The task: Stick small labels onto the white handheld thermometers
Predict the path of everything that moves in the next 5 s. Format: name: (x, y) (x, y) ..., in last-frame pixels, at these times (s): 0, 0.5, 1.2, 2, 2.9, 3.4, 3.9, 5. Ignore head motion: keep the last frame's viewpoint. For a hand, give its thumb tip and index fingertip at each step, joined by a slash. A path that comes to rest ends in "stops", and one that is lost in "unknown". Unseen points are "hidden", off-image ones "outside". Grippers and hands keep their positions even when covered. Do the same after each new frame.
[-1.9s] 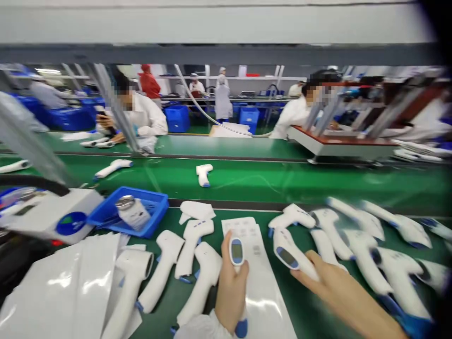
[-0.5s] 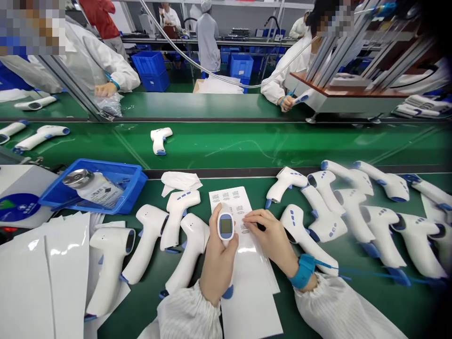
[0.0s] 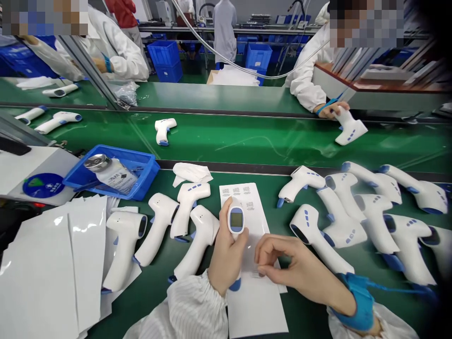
white and blue handheld thermometer: (236, 229) (216, 241) (239, 247) (242, 246) (245, 237) (246, 233) (248, 234) (247, 237)
left hand: (245, 223)/(229, 198) (238, 241)/(211, 199) (238, 256)/(233, 204) (240, 258)/(234, 204) unknown
right hand: (255, 264)/(265, 273) (245, 243)/(248, 237) (242, 252)/(228, 219) (248, 249)/(235, 219) (257, 234)/(260, 237) (249, 231)/(251, 236) (251, 220)/(252, 222) (252, 219)/(252, 221)

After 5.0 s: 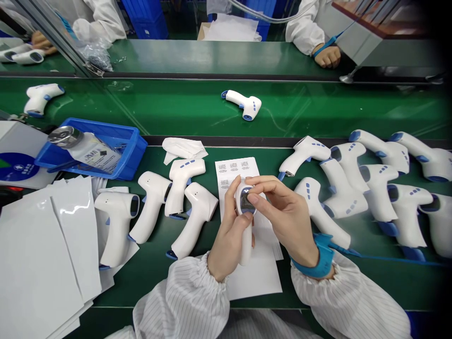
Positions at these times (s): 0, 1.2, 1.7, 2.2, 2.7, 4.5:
white and blue handheld thermometer: (245, 212) (243, 208) (244, 199) (242, 199) (247, 210) (172, 186)
white and blue handheld thermometer: (244, 104) (244, 104) (244, 104) (244, 104) (244, 104) (256, 168)
left hand: (248, 207)/(237, 179) (242, 199)/(246, 185) (244, 198)/(242, 181) (241, 194)/(238, 179) (252, 229)/(247, 181) (176, 182)/(161, 145)
right hand: (251, 194)/(250, 196) (251, 195)/(252, 198) (255, 201)/(259, 206) (257, 190)/(262, 190) (256, 186)/(257, 191) (275, 164)/(252, 145)

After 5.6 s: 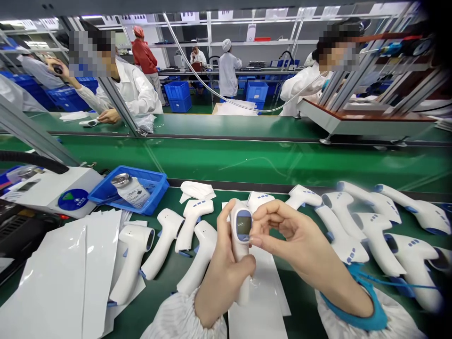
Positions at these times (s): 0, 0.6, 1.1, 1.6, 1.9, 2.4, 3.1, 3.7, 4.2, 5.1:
white and blue handheld thermometer: (242, 240) (249, 237) (254, 236) (258, 234) (259, 238) (266, 234) (242, 185) (239, 157) stops
white and blue handheld thermometer: (260, 200) (260, 200) (260, 200) (260, 200) (260, 200) (260, 200) (260, 200) (258, 204) (235, 234) (235, 232)
left hand: (254, 259)/(231, 203) (256, 264)/(236, 204) (256, 264)/(236, 203) (251, 235)/(234, 205) (248, 239)/(237, 208) (257, 253)/(243, 209) (232, 238)/(218, 204) (238, 232)/(228, 212) (245, 226)/(226, 207) (247, 228)/(228, 206)
right hand: (248, 234)/(254, 222) (252, 225)/(252, 214) (256, 225)/(255, 213) (256, 225)/(254, 214) (255, 220)/(256, 207) (250, 220)/(248, 205) (244, 192)/(248, 183) (260, 220)/(266, 201) (259, 219)/(254, 220) (258, 256)/(260, 260)

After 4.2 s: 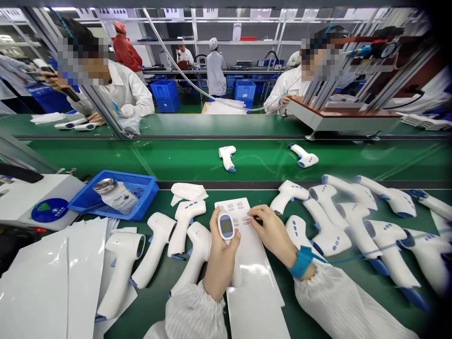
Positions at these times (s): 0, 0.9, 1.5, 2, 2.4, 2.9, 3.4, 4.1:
left hand: (238, 225)/(218, 207) (240, 226)/(220, 206) (247, 241)/(229, 206) (248, 240)/(229, 205) (239, 235)/(227, 209) (237, 232)/(226, 209) (238, 235)/(229, 210) (223, 222)/(222, 211)
right hand: (251, 216)/(247, 217) (251, 252)/(254, 256) (239, 218)/(241, 222) (238, 217)/(239, 221) (238, 217)/(239, 221) (237, 217)/(238, 220) (237, 217)/(239, 218) (235, 231)/(241, 236)

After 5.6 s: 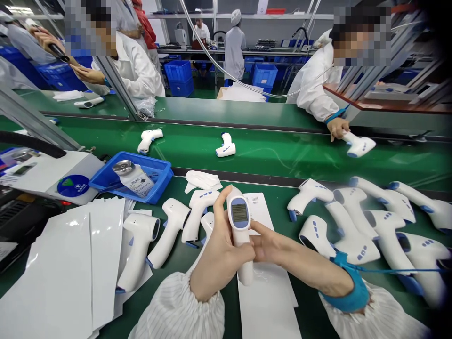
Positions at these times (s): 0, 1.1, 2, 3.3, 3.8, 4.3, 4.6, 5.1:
white and blue handheld thermometer: (241, 229) (204, 138) (240, 133) stops
white and blue handheld thermometer: (227, 146) (227, 146) (238, 221) (242, 219) (244, 219) (255, 229) stops
left hand: (256, 246)/(232, 188) (226, 213)/(228, 198) (245, 217)/(229, 197) (247, 217)/(231, 196) (255, 215)/(234, 193) (258, 238)/(247, 195) (260, 236)/(248, 195) (256, 230)/(246, 196)
right hand: (248, 252)/(229, 224) (205, 145)/(208, 138) (255, 211)/(248, 213) (252, 209)/(247, 213) (266, 246)/(270, 251) (262, 211)/(261, 217) (260, 208)/(261, 213) (259, 209)/(260, 213)

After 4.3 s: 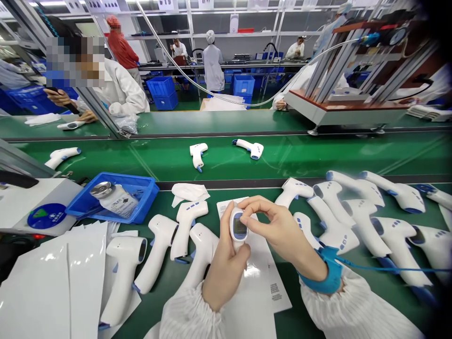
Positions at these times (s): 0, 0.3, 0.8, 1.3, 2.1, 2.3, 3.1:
left hand: (245, 243)/(232, 202) (246, 242)/(232, 202) (242, 236)/(230, 203) (239, 231)/(230, 204) (229, 221)/(225, 209) (230, 223)/(225, 206) (245, 248)/(229, 209)
right hand: (243, 217)/(243, 223) (241, 214)/(243, 219) (241, 215)/(242, 219) (241, 213)/(242, 217) (236, 241)/(226, 213) (239, 215)/(242, 218) (229, 228)/(226, 215)

